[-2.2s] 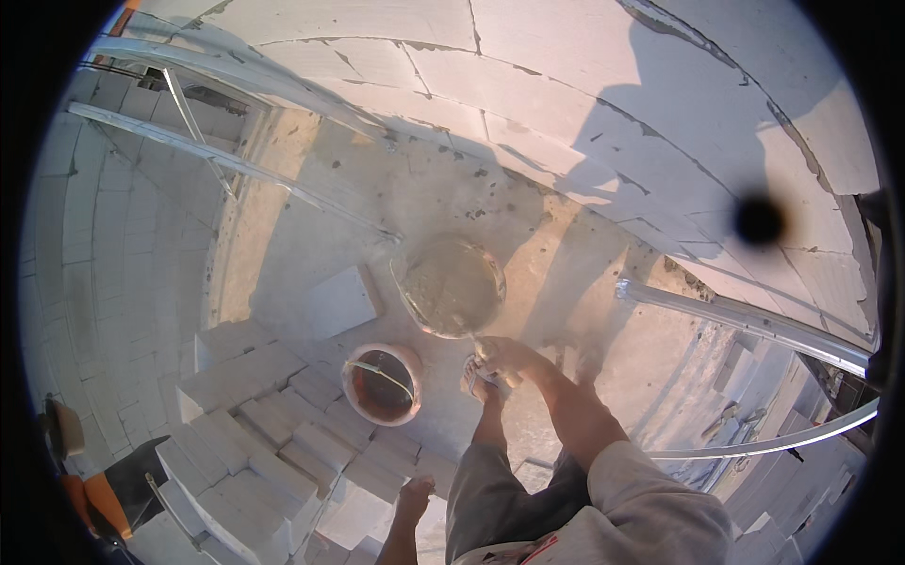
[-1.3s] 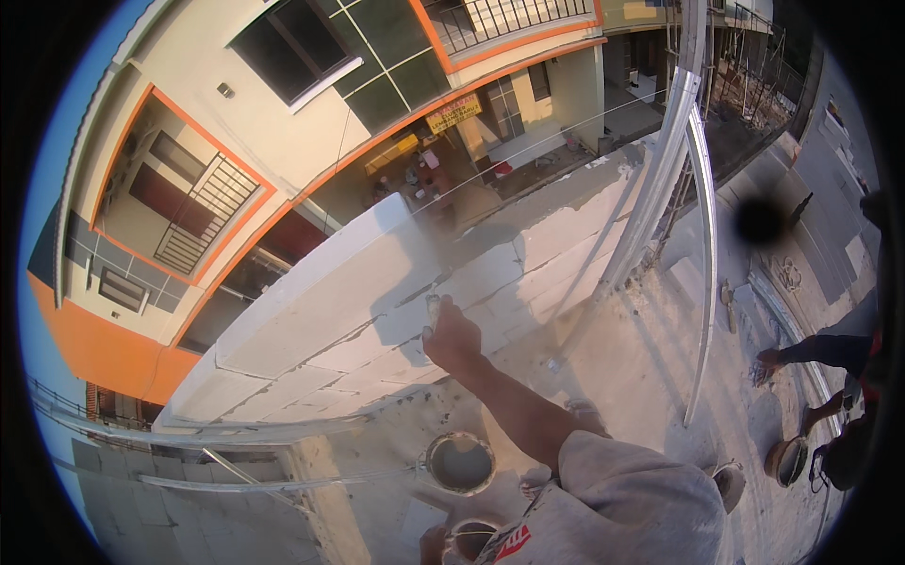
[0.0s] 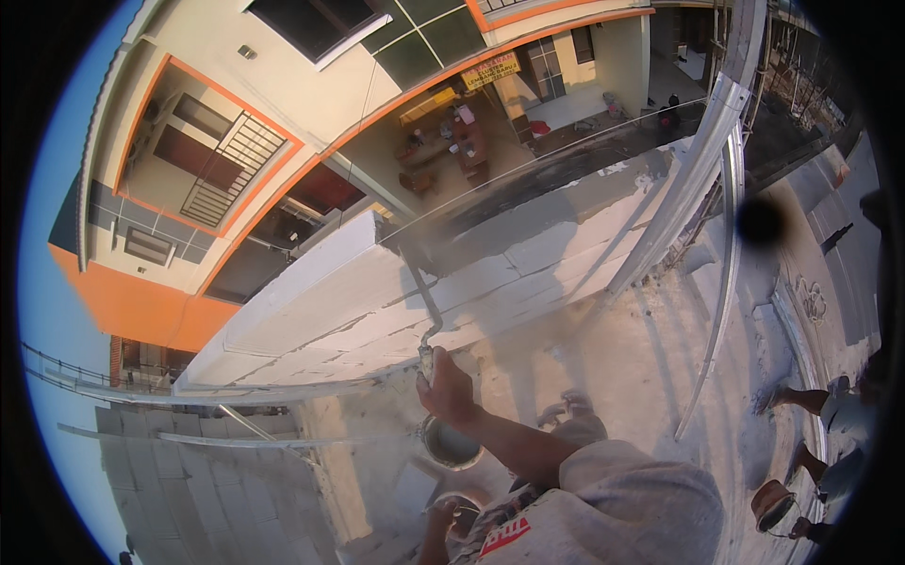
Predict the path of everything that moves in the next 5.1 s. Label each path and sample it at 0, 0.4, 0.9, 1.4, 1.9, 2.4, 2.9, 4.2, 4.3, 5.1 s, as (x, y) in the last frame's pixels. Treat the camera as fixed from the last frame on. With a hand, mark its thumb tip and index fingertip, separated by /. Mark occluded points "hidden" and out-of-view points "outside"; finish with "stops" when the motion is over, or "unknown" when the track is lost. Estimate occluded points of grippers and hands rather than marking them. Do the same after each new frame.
mortar trowel: (420, 290) (578, 222) (644, 182) (655, 192) (656, 192) (650, 175) (553, 157) (504, 360) (538, 374) (478, 457)
left hand: (454, 501)/(454, 504) (466, 463)/(467, 465) (477, 452)/(479, 450) (405, 397)/(406, 399) (422, 407)/(424, 405) (441, 389)/(444, 389) (417, 430)/(418, 431) (459, 508)/(461, 503) (460, 515)/(462, 510) outside
right hand: (420, 378)/(435, 348) (546, 306)/(567, 285) (624, 253)/(642, 234) (621, 237)/(632, 234) (606, 230)/(625, 230) (654, 165)/(645, 170) (564, 132)/(560, 138) (523, 394)/(527, 385) (519, 414)/(521, 411) (502, 460)/(499, 451)

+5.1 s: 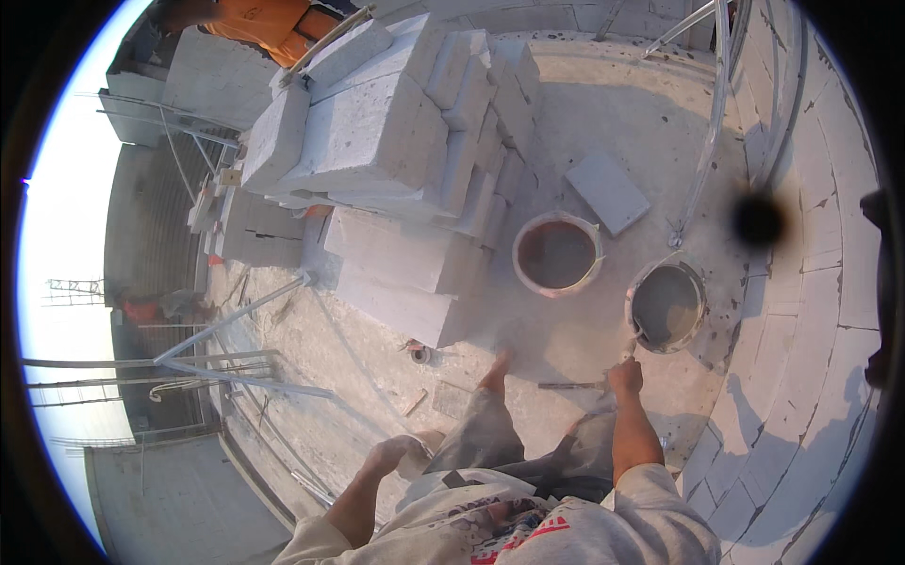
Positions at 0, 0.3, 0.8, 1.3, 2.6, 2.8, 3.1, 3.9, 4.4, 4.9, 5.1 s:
long white concrete block: (403, 251) (403, 251) (402, 242) (387, 246) (385, 263) (406, 307) (518, 427) hidden hidden hidden hidden
left hand: (405, 445)/(406, 443) (406, 338)/(406, 338) (328, 248)/(331, 255) (322, 235)/(327, 242) (365, 358)/(371, 361) (361, 343)/(351, 334) (374, 358)/(383, 307) unknown
right hand: (616, 368)/(626, 365) (593, 379)/(608, 383) (500, 259)/(504, 267) (475, 255)/(468, 262) (399, 279)/(400, 250) (430, 336)/(431, 302) (488, 444)/(490, 410) unknown

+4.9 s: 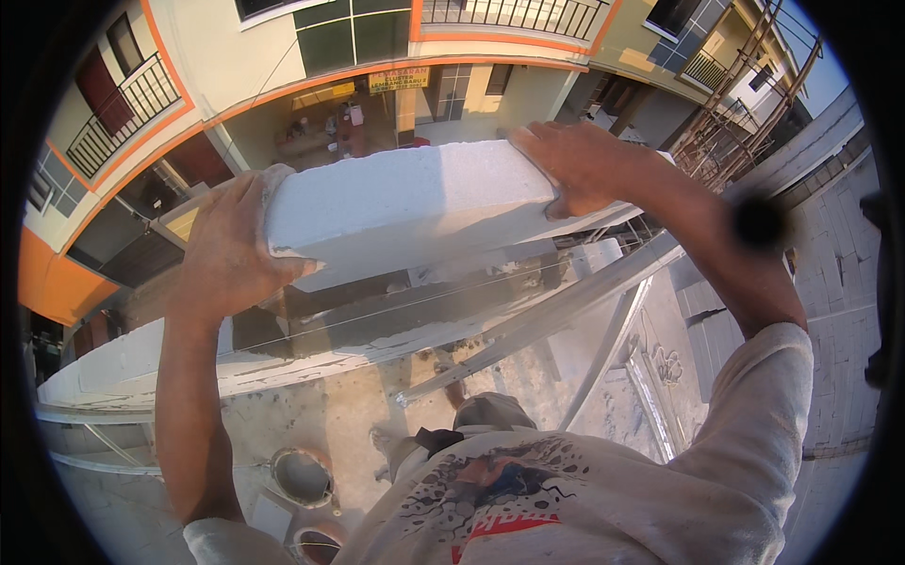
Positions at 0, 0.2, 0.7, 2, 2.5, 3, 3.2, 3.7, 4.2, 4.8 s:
long white concrete block: (424, 209) (427, 233) (400, 269) (421, 285) (436, 290) (434, 296) (435, 291) (429, 278) (425, 268) (404, 264)
left hand: (294, 268)/(275, 175) (316, 306)/(283, 208) (283, 342)/(255, 268) (251, 305)/(238, 282) (251, 311)/(241, 298) (251, 309)/(247, 297) (256, 313)/(249, 299) (269, 306)/(261, 288) (271, 303)/(255, 280) (267, 292)/(256, 283)
right hand: (557, 207)/(524, 144) (548, 237)/(518, 180) (505, 270)/(474, 217) (562, 248)/(562, 177) (596, 211)/(604, 175) (607, 229)/(616, 205) (606, 225)/(614, 201) (586, 149)/(564, 159) (560, 126)/(494, 149) (507, 267)/(540, 226)

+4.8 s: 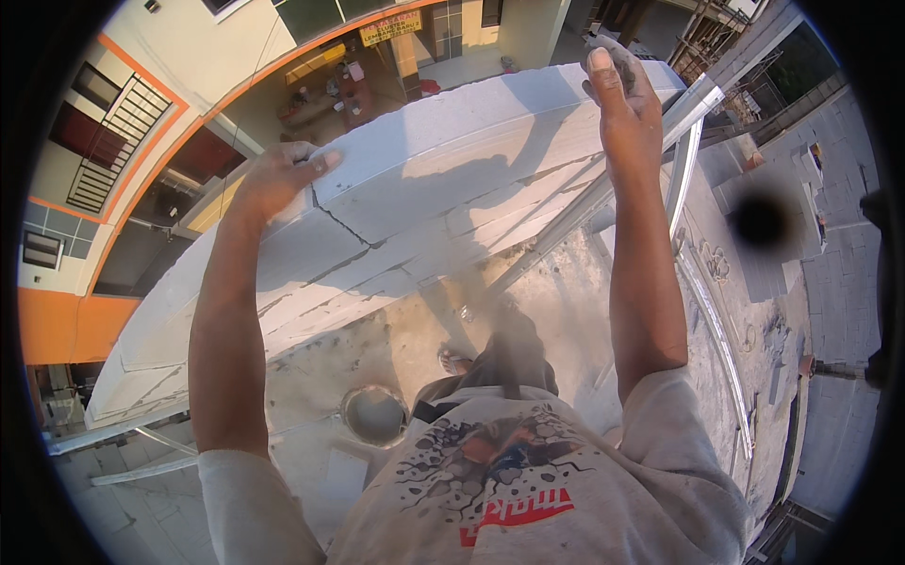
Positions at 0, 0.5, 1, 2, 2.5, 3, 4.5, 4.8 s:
long white concrete block: (460, 153) (380, 111) (435, 154) (409, 99) (480, 139) (480, 145) (491, 135) (488, 148)
claw hammer with dark, mortar-stained handle: hidden hidden (444, 423) (536, 398) (734, 316) (632, 34) (694, 74) (753, 33)
left hand: (342, 158)/(322, 167) (302, 151)/(302, 159) (454, 352)/(450, 358) (333, 152)/(331, 149) (336, 151)/(329, 165) (346, 158)/(327, 168) (311, 175)/(303, 181) (296, 185)/(289, 191)
right hand: (591, 70)/(601, 57) (560, 368)/(567, 375) (502, 398)/(504, 406) (522, 413)/(522, 415) (649, 314)/(651, 315) (638, 143)/(636, 172) (688, 137)/(683, 170) (745, 103)/(726, 129)

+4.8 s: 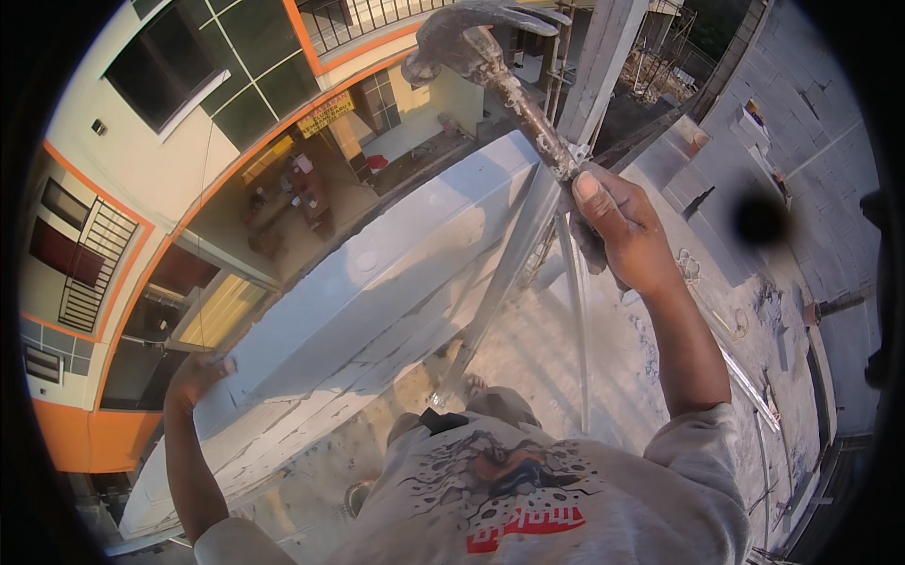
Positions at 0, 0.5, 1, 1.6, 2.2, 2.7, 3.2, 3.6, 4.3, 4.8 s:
long white concrete block: (371, 290) (366, 280) (349, 281) (349, 281) (349, 281) (349, 281) (349, 281) (349, 281) hidden hidden
claw hammer with dark, mortar-stained handle: (515, 102) (561, 264) (598, 460) (620, 472) (622, 408) (605, 407) stops
left hand: (228, 367)/(228, 366) (222, 365)/(224, 363) (217, 347)/(189, 326) (433, 549)/(425, 544) outside outside (615, 557)/(618, 557) outside outside outside
right hand: (573, 185)/(570, 218) (575, 313)/(586, 312) (611, 487)/(612, 485) (627, 496)/(628, 495) (655, 451)/(657, 447) (635, 401)/(636, 401) (562, 384)/(554, 380) (500, 514)/(499, 507) outside outside

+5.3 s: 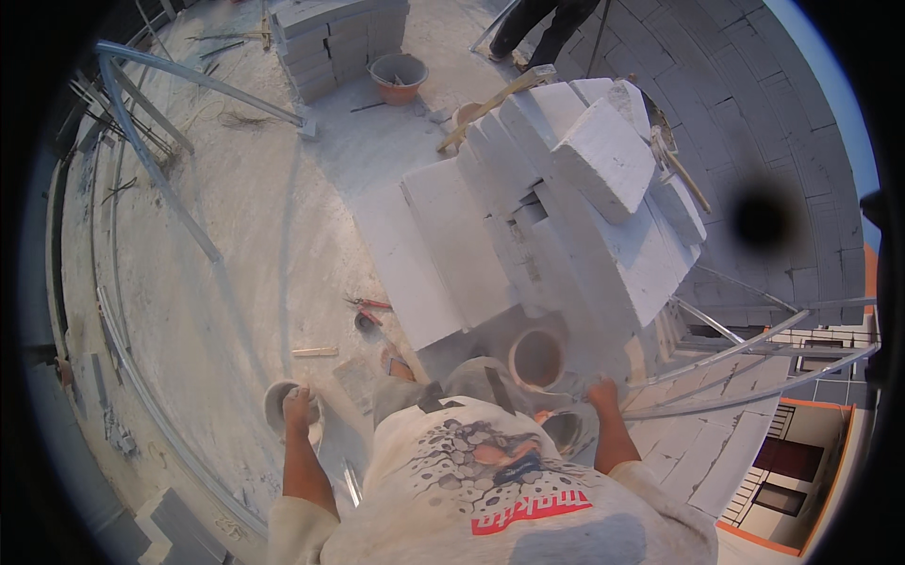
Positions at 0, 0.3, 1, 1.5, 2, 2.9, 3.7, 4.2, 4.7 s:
claw hammer with light wooden handle: (679, 169) (679, 169) (679, 169) (677, 175) (667, 168) (658, 131) stops
square cut white block: (605, 155) (605, 155) (605, 155) (610, 154) (629, 153) (634, 183) (505, 187) (466, 203) (481, 208)
left hand: (305, 385)/(309, 388) (305, 356)/(308, 361) (369, 267)/(360, 275) (555, 157)/(519, 173) (566, 148)/(538, 155) (557, 187)/(524, 194) (390, 250)/(408, 270) (223, 396)/(231, 405) (448, 149)/(422, 116)
right hand: (587, 383)/(592, 382) (592, 378)/(598, 374) (642, 281)/(638, 279) (663, 172)/(674, 161) (652, 161)/(660, 154) (634, 246)/(651, 201) (512, 261)/(508, 206) (459, 237)/(483, 218) (496, 326)/(510, 322)

